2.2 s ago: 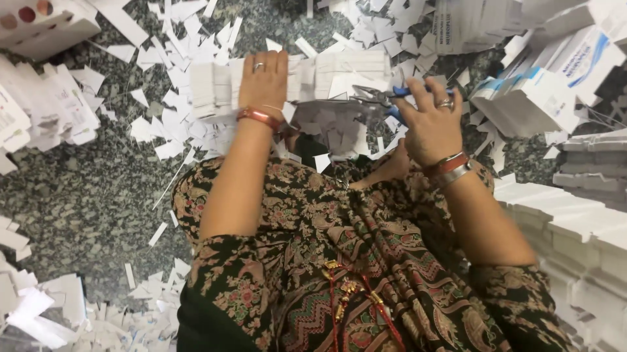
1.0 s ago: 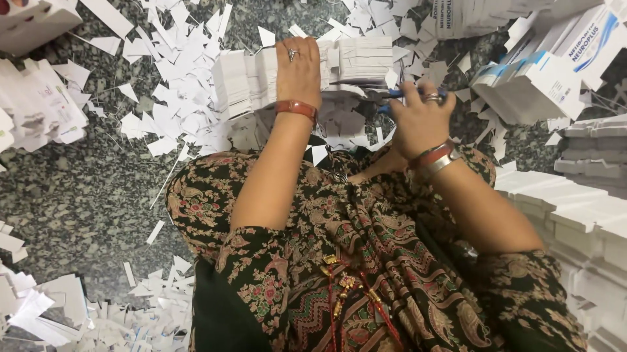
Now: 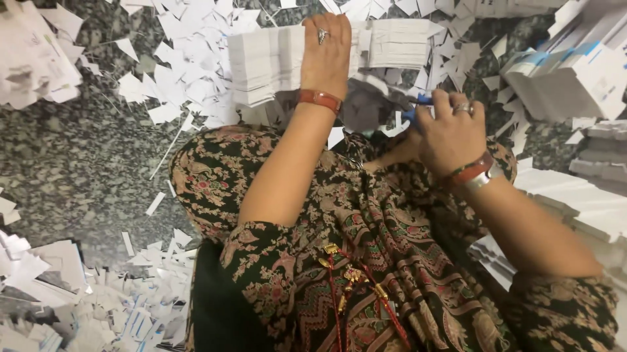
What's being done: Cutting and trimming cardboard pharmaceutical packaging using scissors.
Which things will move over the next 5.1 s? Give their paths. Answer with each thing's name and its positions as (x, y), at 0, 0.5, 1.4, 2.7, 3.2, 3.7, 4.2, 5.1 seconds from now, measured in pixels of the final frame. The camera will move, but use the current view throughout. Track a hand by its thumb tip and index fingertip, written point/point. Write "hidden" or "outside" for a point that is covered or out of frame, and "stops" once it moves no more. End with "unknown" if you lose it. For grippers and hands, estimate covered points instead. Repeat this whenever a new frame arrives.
stack of white die-cut carton blanks: (328, 54) (331, 51) (324, 60) (335, 52) (335, 51) (334, 53) (323, 47) (354, 49)
blue-handled cutters: (404, 102) (414, 95) (382, 162) (360, 122) stops
left hand: (336, 51)/(337, 9) (338, 54)/(339, 10) (331, 52)/(333, 16) (333, 55)/(337, 9) (333, 58)/(336, 7) (333, 55)/(338, 6) (312, 69)/(312, 4) (355, 73)/outside
right hand: (417, 133)/(422, 113) (422, 125)/(432, 113) (390, 190)/(381, 175) (407, 67)/(374, 89) (384, 92)/(372, 92) (371, 92)/(370, 90) (367, 130)/(354, 114) (383, 86)/(409, 18)

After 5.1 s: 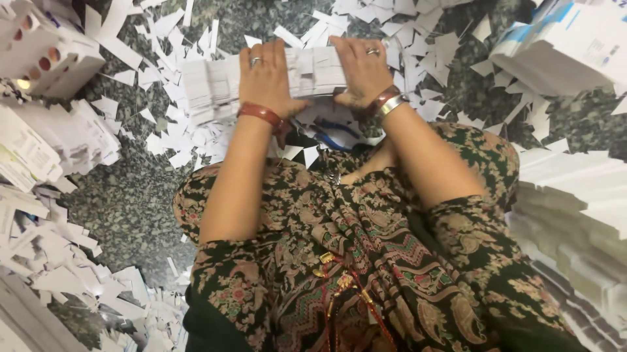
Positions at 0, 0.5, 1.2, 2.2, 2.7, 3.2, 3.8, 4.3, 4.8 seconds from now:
stack of white die-cut carton blanks: (294, 75) (299, 79) (290, 86) (286, 74) (279, 78) (280, 72) (288, 95) (282, 93) (282, 92)
left hand: (300, 96)/(278, 35) (306, 66)/(303, 52) (303, 66)/(288, 50) (296, 33)/(283, 32) (298, 81)/(294, 34) (300, 38)/(292, 29) (264, 110)/(260, 68) (288, 81)/(275, 49) (286, 84)/(274, 54)
right hand: (337, 100)/(337, 36) (339, 94)/(337, 40) (339, 94)/(331, 41) (338, 97)/(335, 34) (338, 98)/(335, 35) (338, 98)/(336, 37) (346, 106)/(336, 58) (313, 131)/(300, 75) (317, 131)/(297, 71)

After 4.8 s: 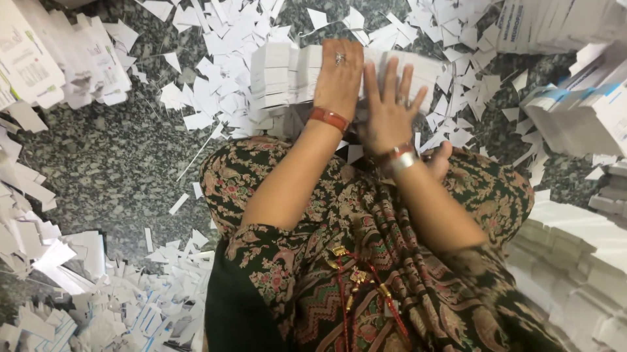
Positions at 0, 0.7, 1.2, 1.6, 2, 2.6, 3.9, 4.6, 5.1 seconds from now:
stack of white die-cut carton blanks: (345, 78) (355, 82) (358, 80) (358, 82) (353, 80) (348, 74) (342, 84) (359, 77) (356, 79)
left hand: (350, 72)/(351, 39) (357, 73)/(358, 39) (360, 73)/(362, 37) (361, 79)/(360, 44) (358, 73)/(357, 44) (359, 65)/(354, 51) (343, 71)/(340, 45) (370, 72)/(364, 52) (374, 72)/(368, 51)
right hand: (364, 125)/(371, 63) (379, 105)/(382, 59) (378, 111)/(386, 65) (365, 122)/(385, 67) (366, 125)/(378, 71) (368, 82)/(376, 63) (363, 62)/(368, 67) (388, 71)/(390, 75) (403, 60)/(405, 64)

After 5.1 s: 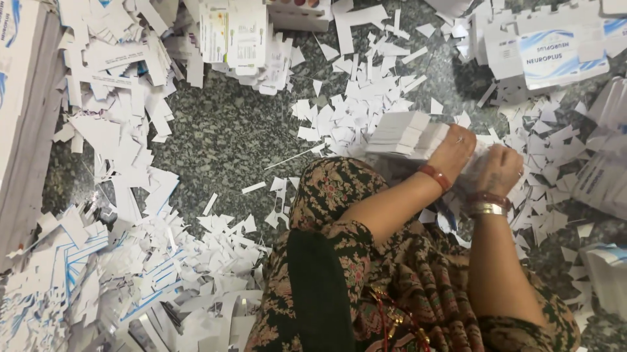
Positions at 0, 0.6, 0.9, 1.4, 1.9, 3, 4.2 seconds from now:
stack of white die-cut carton blanks: (446, 147) (444, 147) (439, 143) (437, 147) (433, 145) (434, 142) (438, 140)
blue-handled cutters: (443, 211) (443, 211) (443, 211) hidden hidden hidden (438, 195)
left hand: (464, 147)/(465, 130) (456, 145)/(458, 128) (448, 143)/(453, 126) (437, 143)/(448, 121) (438, 137)/(446, 116) (446, 136)/(447, 122) (443, 133)/(450, 113)
right hand: (495, 147)/(493, 151) (479, 142)/(484, 146) (481, 143)/(487, 138) (448, 180)/(460, 145) (449, 173)/(463, 132) (460, 161)/(517, 135) (435, 205)/(449, 197)

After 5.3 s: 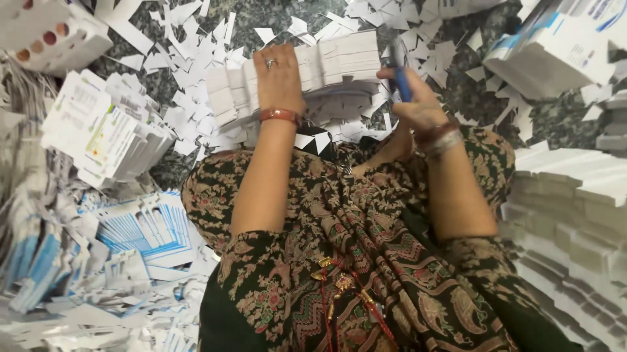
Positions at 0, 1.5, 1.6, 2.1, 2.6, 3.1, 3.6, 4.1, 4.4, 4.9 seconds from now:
stack of white die-cut carton blanks: (294, 78) (289, 84) (290, 86) (292, 84) (290, 83) (292, 78) (306, 67) (288, 83) (284, 79) (282, 80)
blue-handled cutters: (401, 78) (361, 139) (364, 145) (371, 162) (354, 144) (320, 131) stops
left hand: (290, 89)/(283, 42) (292, 81)/(289, 54) (292, 81)/(289, 54) (293, 84)/(287, 50) (292, 78)/(284, 51) (302, 66)/(294, 48) (304, 61)/(296, 42) (286, 86)/(281, 48) (281, 92)/(274, 51) (282, 101)/(271, 50)
right hand: (394, 114)/(376, 79) (373, 165)/(363, 164) (376, 171)/(370, 165) (384, 178)/(367, 175) (360, 169)/(353, 150) (334, 119)/(340, 79) (350, 101)/(353, 91) (341, 97)/(341, 94) (345, 96)/(350, 99) (387, 73)/(387, 71)

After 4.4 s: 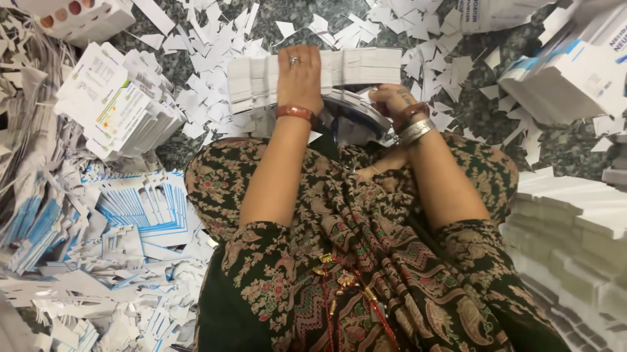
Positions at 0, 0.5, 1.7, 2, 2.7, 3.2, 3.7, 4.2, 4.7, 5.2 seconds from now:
stack of white die-cut carton blanks: (315, 74) (313, 75) (325, 63) (327, 60) (331, 74) (319, 69) (322, 73) (322, 77) stops
blue-handled cutters: (340, 127) (340, 127) (340, 127) (340, 127) (365, 135) (380, 127) (421, 82) (420, 101) (405, 91) (389, 125)
left hand: (310, 86)/(309, 46) (310, 96)/(307, 44) (318, 68)/(322, 25) (324, 68)/(322, 30) (332, 91)/(316, 37) (322, 90)/(307, 37) (316, 81)/(314, 39) (328, 65)/(325, 40) (330, 66)/(327, 41) (334, 73)/(329, 49)
right hand: (372, 97)/(377, 100) (418, 78)/(417, 76) (363, 113)/(383, 56) (359, 122)/(368, 87) (375, 126)/(377, 120) (410, 138)/(401, 127) (435, 131)/(424, 81) (442, 132)/(429, 102) (427, 115)/(419, 95) (399, 156)/(395, 154)

